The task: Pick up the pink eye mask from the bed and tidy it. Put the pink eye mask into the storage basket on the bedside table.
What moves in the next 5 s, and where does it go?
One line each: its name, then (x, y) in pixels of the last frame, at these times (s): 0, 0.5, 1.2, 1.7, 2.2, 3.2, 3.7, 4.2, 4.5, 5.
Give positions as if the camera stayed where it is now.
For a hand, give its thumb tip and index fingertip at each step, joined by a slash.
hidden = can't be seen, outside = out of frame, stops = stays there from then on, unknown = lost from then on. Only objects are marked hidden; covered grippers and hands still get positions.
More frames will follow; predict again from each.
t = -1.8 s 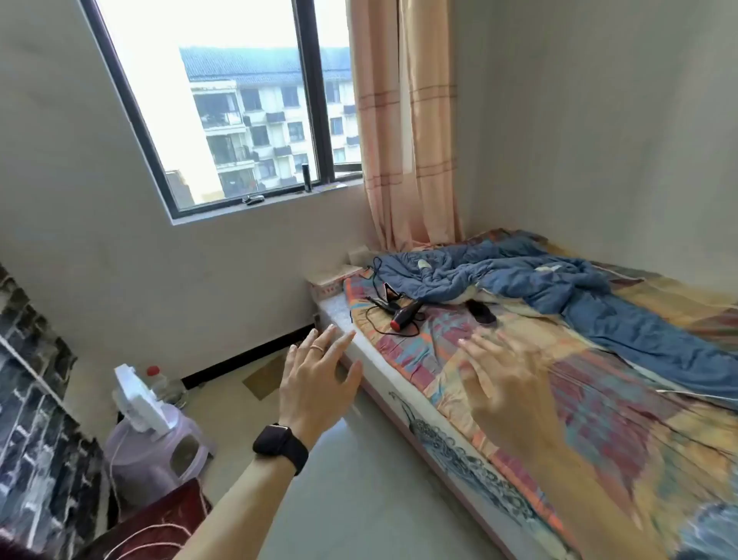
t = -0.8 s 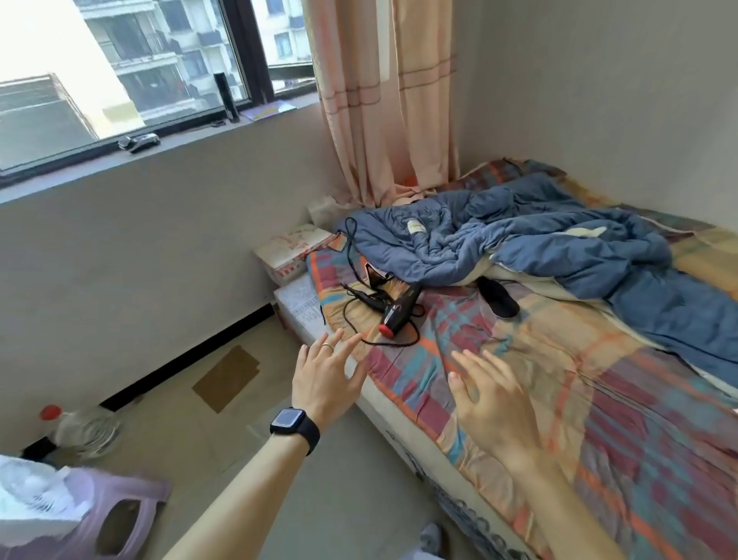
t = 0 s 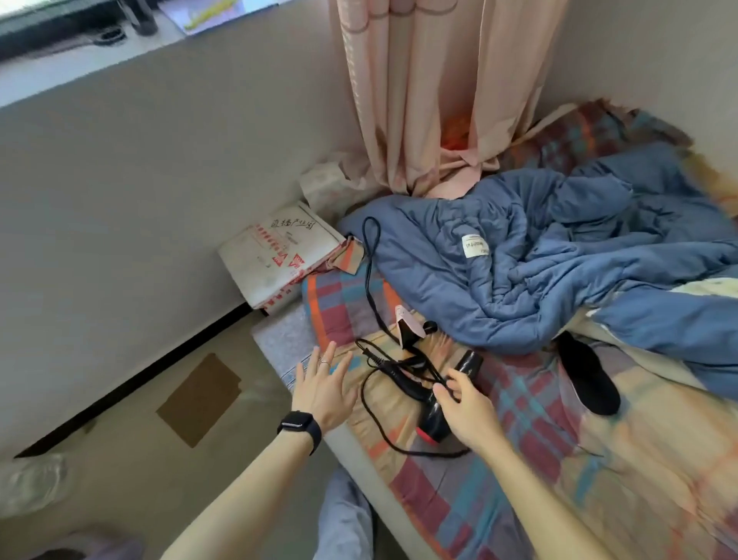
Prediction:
pink eye mask: (408, 327) (405, 326) (467, 373) outside outside outside outside outside outside hidden
left hand: (357, 383)/(351, 351) (353, 336)/(352, 318) (463, 360)/(463, 360) outside/(543, 541) outside outside outside outside unknown
right hand: (436, 387)/(444, 374) (405, 324)/(414, 334) (471, 401)/(474, 396) outside outside outside outside outside unknown

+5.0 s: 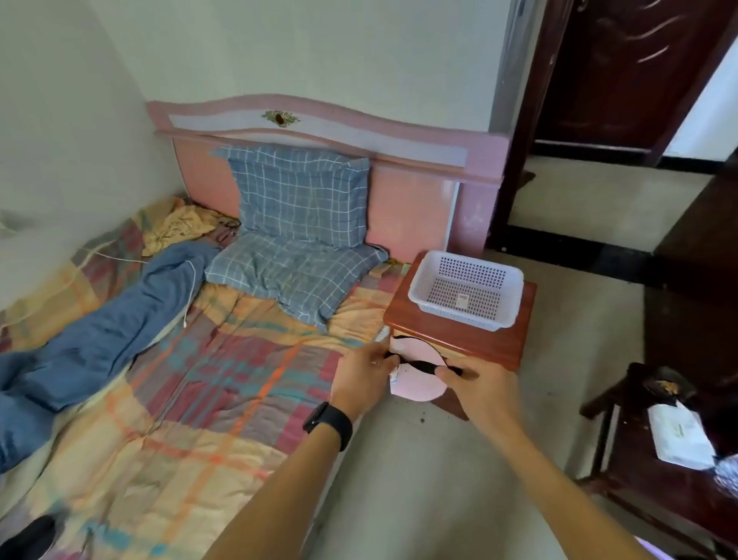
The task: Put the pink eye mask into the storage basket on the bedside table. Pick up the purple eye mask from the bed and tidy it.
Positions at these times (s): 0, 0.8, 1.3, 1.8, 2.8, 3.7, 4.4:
pink eye mask: (416, 369) (468, 281) (446, 280) (442, 280) hidden hidden hidden
left hand: (395, 359)/(397, 357) (434, 289)/(421, 269) (433, 297)/(414, 277) (438, 295)/(414, 278) (299, 447)/(241, 454) outside outside
right hand: (439, 370)/(440, 368) (479, 282)/(481, 284) (457, 278)/(459, 284) (451, 280)/(447, 275) (327, 366)/(306, 361) outside outside

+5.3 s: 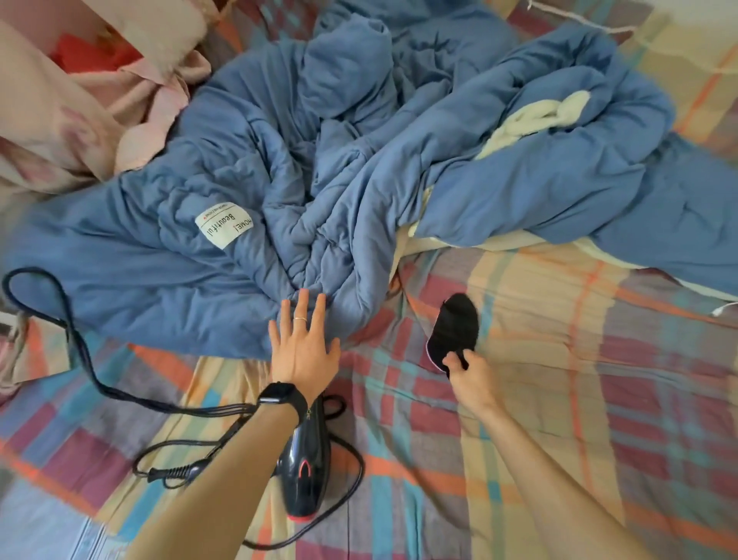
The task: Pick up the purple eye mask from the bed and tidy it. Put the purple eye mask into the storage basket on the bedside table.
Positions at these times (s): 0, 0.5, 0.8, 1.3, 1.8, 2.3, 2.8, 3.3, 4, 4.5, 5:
purple eye mask with black lining: (453, 333) outside outside hidden hidden hidden hidden hidden hidden hidden hidden
left hand: (336, 342)/(320, 294) outside outside unknown
right hand: (451, 355)/(450, 361) outside outside unknown

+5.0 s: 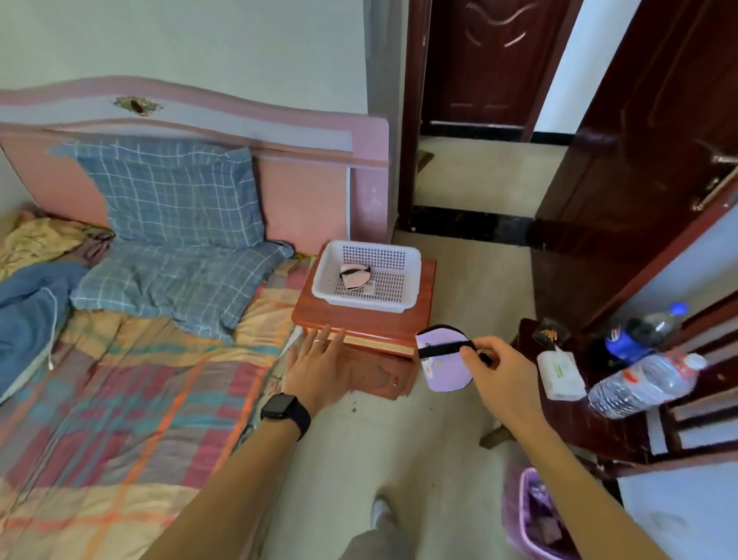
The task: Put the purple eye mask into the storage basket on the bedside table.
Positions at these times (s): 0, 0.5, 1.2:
purple eye mask with black lining: (445, 358) (412, 243) (387, 273)
left hand: (352, 361)/(342, 324) (350, 279)/(339, 259) (374, 290)/(346, 281)
right hand: (464, 350)/(467, 350) (421, 234)/(422, 232) (389, 260)/(384, 260)

